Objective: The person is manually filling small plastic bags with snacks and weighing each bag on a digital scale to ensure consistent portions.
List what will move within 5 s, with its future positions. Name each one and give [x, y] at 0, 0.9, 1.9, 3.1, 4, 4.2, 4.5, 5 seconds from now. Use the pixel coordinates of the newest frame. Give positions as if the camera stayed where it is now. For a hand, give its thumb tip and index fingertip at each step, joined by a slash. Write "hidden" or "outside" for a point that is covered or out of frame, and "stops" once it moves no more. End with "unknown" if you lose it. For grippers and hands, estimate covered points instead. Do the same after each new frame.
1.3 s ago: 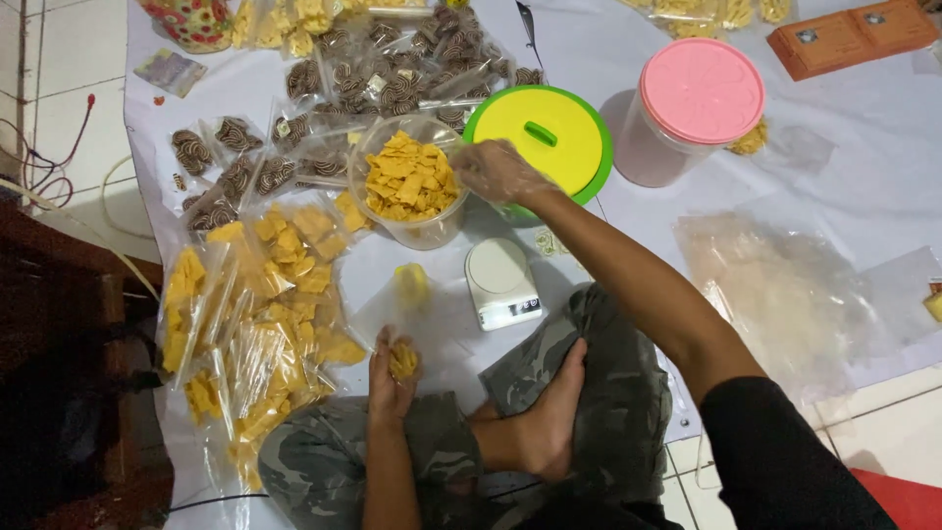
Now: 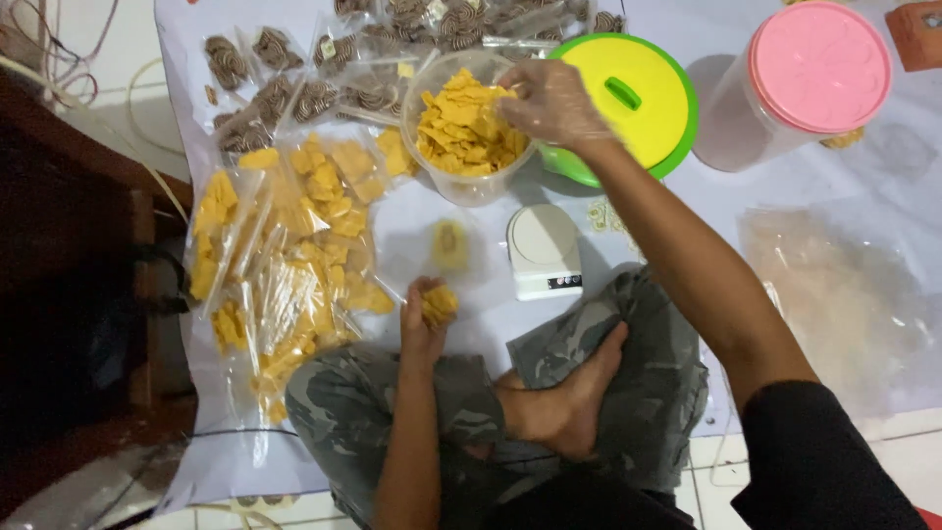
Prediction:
small clear plastic bag of yellow chips: [437, 300] [524, 301] [542, 261] [536, 243] stops
left hand: [413, 291]/[428, 280] [495, 303]/[510, 276] [549, 282]/[532, 273] [479, 307]/[477, 304] [483, 308]/[484, 307] stops
right hand: [509, 106]/[505, 88] [595, 315]/[578, 287] [650, 230]/[636, 223] [620, 247]/[617, 222] [618, 237]/[614, 218] stops

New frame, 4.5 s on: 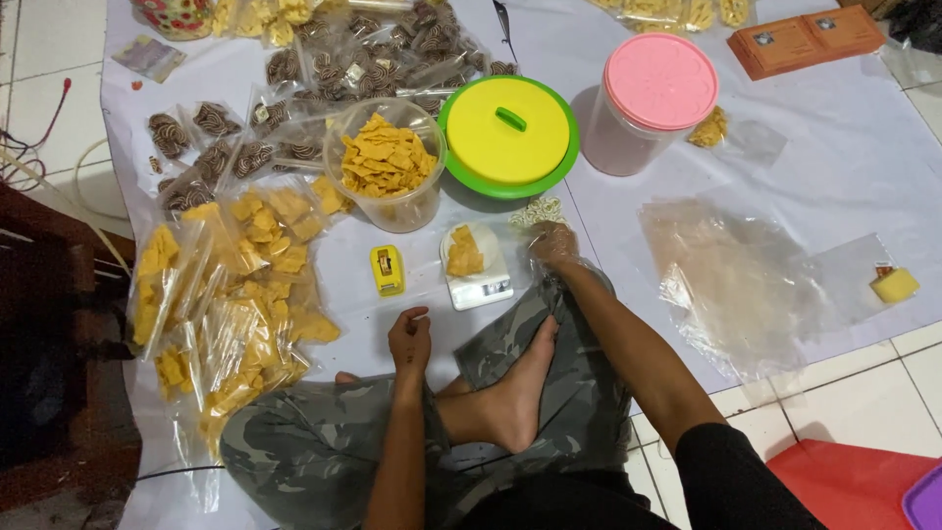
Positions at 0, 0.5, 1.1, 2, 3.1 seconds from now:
small clear plastic bag of yellow chips: [467, 253] [467, 253] [462, 242] [473, 226] [456, 238]
left hand: [422, 318]/[425, 311] [423, 317]/[427, 309] [426, 311]/[429, 307] [458, 248]/[455, 244] [408, 283]/[412, 289]
right hand: [538, 237]/[530, 227] [539, 235]/[531, 226] [486, 218]/[478, 212] [528, 192]/[525, 187] [523, 228]/[523, 223]

